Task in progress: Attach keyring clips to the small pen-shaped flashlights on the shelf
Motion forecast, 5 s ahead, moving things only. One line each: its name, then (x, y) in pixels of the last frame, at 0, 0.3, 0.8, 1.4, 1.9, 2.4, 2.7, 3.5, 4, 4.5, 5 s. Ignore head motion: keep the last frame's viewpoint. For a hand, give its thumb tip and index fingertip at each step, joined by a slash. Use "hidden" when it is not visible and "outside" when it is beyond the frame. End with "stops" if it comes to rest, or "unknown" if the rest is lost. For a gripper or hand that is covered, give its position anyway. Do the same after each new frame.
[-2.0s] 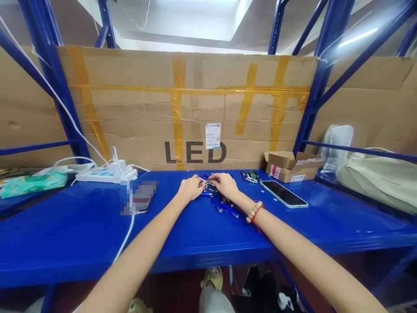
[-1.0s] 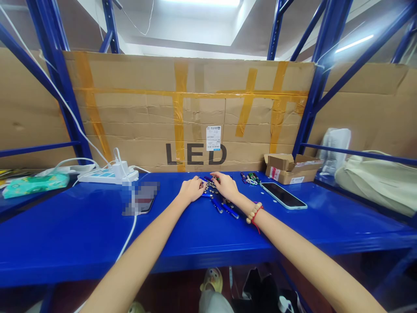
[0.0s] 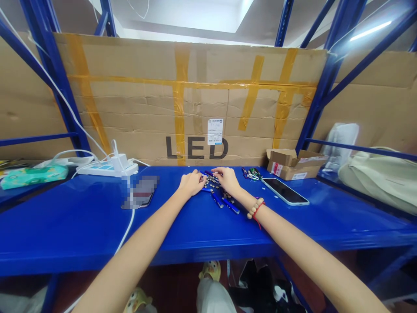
red pen-shaped flashlight: hidden (202, 178) (205, 179) (204, 178) (202, 178) (203, 176) (203, 178) (210, 187) (209, 184) (206, 180) (205, 179)
left hand: (206, 175)/(201, 181) (207, 173)/(202, 179) (207, 177)/(202, 183) (206, 178)/(200, 181) (204, 175)/(200, 181) (206, 174)/(203, 182) (206, 176)/(203, 183) (211, 188)/(206, 190) (211, 185)/(206, 187) (210, 179)/(202, 183) (209, 177)/(201, 182)
right hand: (214, 172)/(209, 171) (214, 169)/(208, 168) (207, 172)/(207, 172) (204, 172)/(205, 173) (206, 169)/(206, 169) (208, 170)/(207, 171) (205, 174)/(205, 176) (209, 186)/(217, 195) (209, 183)/(216, 192) (227, 166)/(230, 173) (220, 187)/(227, 191)

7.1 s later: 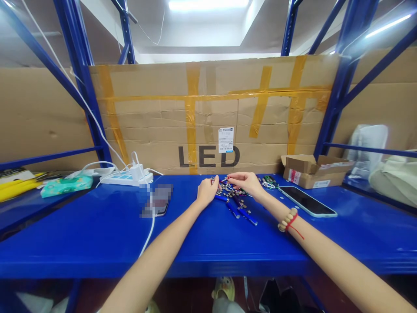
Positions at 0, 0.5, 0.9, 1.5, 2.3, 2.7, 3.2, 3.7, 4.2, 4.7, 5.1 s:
red pen-shaped flashlight: (213, 182) (217, 183) (217, 183) (223, 186) (218, 185) (220, 185) (221, 186) (220, 184) (238, 176) (256, 177) (258, 179)
small metal keyring clip: (227, 177) (223, 181) (222, 181) (226, 184) (227, 177) (222, 181) (223, 185) (232, 177) (241, 168) (256, 171) (259, 174)
left hand: (218, 176)/(221, 190) (221, 178)/(221, 186) (221, 178)/(219, 184) (224, 185)/(223, 186) (220, 182)/(216, 188) (220, 187)/(216, 188) (220, 185)/(216, 186) (219, 187)/(214, 187) (217, 184)/(211, 190) stops
right hand: (228, 180)/(226, 177) (227, 187)/(223, 182) (226, 185)/(222, 178) (228, 188)/(228, 188) (230, 178)/(228, 182) (223, 183)/(222, 190) (224, 188)/(225, 197) (220, 186)/(217, 180) (247, 167)/(243, 164) (259, 173)/(255, 168) (259, 176)/(260, 170)

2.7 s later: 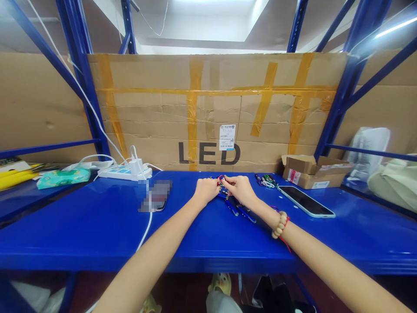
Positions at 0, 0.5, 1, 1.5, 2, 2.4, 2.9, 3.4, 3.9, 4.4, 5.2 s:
red pen-shaped flashlight: (220, 182) (221, 183) (220, 181) (238, 174) (256, 176) (258, 177) (254, 180) stops
small metal keyring clip: (222, 178) (223, 182) (232, 174) (241, 166) (256, 170) (259, 173) (256, 176) hidden hidden hidden hidden
right hand: (223, 180)/(221, 188) (224, 185)/(224, 194) (219, 183)/(217, 177) (247, 165)/(243, 161) (259, 172)/(255, 166) (259, 174)/(259, 169) (257, 181)/(254, 180) (246, 163)/(248, 172) (233, 166)/(242, 183) (228, 169)/(241, 183) (224, 176)/(237, 183)

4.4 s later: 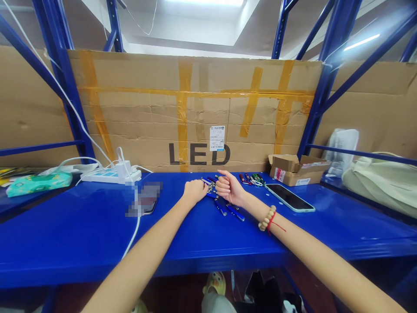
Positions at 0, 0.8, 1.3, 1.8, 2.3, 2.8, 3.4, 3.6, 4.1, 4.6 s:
left hand: (205, 184)/(202, 189) (205, 183)/(202, 189) (206, 184)/(202, 189) (206, 184)/(203, 189) (207, 186)/(205, 187) (208, 186)/(204, 189) (206, 184)/(203, 190) (206, 184)/(203, 189) (206, 179)/(201, 189) (197, 172)/(199, 186)
right hand: (217, 170)/(230, 183) (213, 176)/(226, 183) (212, 179)/(215, 176) (211, 181)/(212, 175) (209, 184)/(206, 177) (208, 185)/(205, 178) (209, 182)/(206, 177) (211, 180)/(209, 175) (227, 186)/(224, 184) (217, 181)/(216, 182)

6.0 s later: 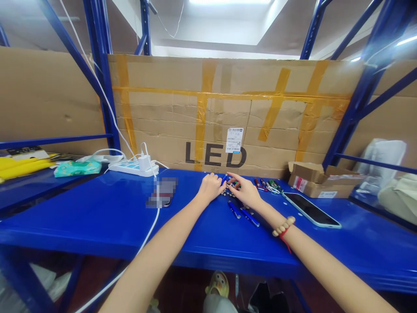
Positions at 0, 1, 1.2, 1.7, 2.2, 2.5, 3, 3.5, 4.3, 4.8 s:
blue pen-shaped flashlight: (224, 180) (231, 182) (231, 182) (230, 179) (219, 179) (207, 173) (204, 172) (219, 182) (221, 184) (222, 184)
left hand: (225, 181)/(219, 184) (230, 185)/(231, 180) (230, 185)/(229, 180) (226, 183)/(226, 181) (216, 170)/(216, 180) (206, 166)/(211, 175) (205, 172)/(206, 168) (216, 174)/(215, 179) (223, 183)/(224, 189) (223, 182)/(223, 189)
right hand: (230, 186)/(226, 174) (227, 195)/(226, 197) (228, 195)/(227, 195) (231, 181)/(230, 181) (230, 179)/(227, 178) (228, 180)/(227, 180) (227, 182)/(225, 183) (226, 183)/(225, 182) (225, 185)/(221, 184) (225, 185)/(221, 184)

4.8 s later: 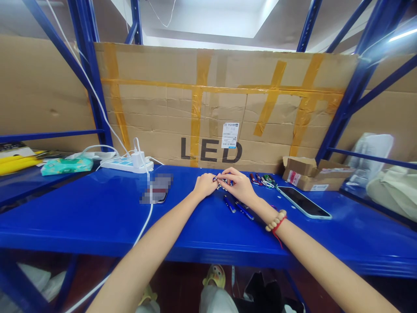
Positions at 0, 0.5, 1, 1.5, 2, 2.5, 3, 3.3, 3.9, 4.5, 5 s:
left hand: (218, 178)/(218, 185) (216, 178)/(217, 184) (216, 178)/(215, 184) (216, 181)/(215, 183) (220, 185)/(217, 187) (221, 186)/(217, 189) (222, 186)/(217, 189) (222, 187)/(217, 189) (223, 186)/(216, 190) (222, 186)/(216, 189) (220, 183)/(213, 186)
right hand: (220, 180)/(216, 180) (219, 183)/(215, 179) (221, 188)/(217, 185) (220, 190)/(218, 189) (221, 191)/(220, 190) (221, 192)/(222, 191) (222, 191)/(223, 191) (223, 191)/(224, 190) (223, 191)/(227, 193) (223, 191)/(226, 191) (224, 190)/(224, 190)

